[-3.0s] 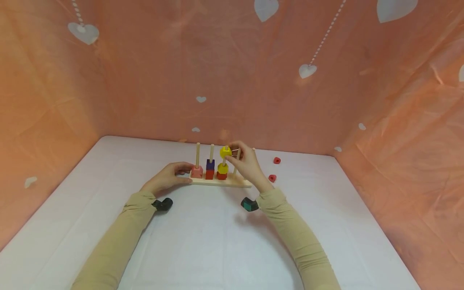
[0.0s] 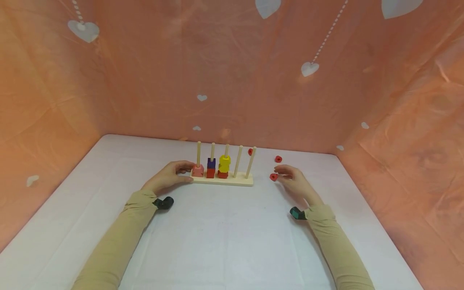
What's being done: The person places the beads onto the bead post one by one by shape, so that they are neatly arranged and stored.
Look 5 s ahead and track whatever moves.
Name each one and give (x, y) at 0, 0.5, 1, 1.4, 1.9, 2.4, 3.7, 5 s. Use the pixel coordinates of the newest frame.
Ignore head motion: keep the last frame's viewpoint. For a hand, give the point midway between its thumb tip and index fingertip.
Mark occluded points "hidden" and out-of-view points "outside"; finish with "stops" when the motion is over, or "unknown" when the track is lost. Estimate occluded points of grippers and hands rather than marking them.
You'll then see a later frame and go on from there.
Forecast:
small red bead: (273, 176) (273, 176) (273, 176) (274, 176) (271, 177) (274, 167) (241, 145) (235, 173)
right hand: (273, 173) (270, 175) (270, 177) (268, 177) (266, 178) (270, 168) (237, 145) (232, 174)

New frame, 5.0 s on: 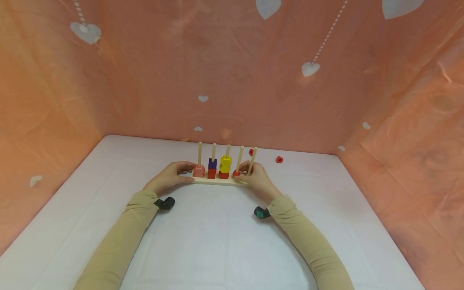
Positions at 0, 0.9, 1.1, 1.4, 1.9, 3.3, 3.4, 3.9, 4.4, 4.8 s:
small red bead: (251, 152) (251, 152) (251, 152) (251, 152) (252, 152) (258, 159) (258, 160) (258, 160) (259, 160) (264, 160)
right hand: (233, 174) (240, 170) (250, 163) (256, 158) (251, 153) (252, 159) (252, 159) (251, 160) (253, 161) (258, 161)

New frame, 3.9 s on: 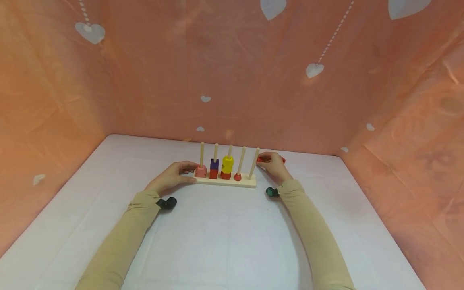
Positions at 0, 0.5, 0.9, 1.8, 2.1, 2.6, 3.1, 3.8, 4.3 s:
small red bead: (260, 160) (261, 161) (266, 161) (266, 143) (257, 143) (247, 146) (244, 151) (242, 160) (239, 173)
right hand: (253, 160) (255, 161) (260, 162) (263, 143) (254, 144) (244, 147) (241, 152) (240, 162) (236, 174)

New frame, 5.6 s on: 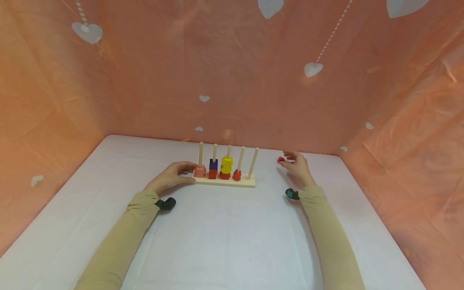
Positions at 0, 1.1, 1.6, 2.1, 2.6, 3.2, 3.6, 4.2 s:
small red bead: (281, 160) (278, 163) (280, 161) (271, 149) (262, 140) (247, 145) (244, 147) (243, 150)
right hand: (279, 157) (275, 162) (275, 160) (266, 149) (259, 141) (244, 145) (240, 147) (240, 150)

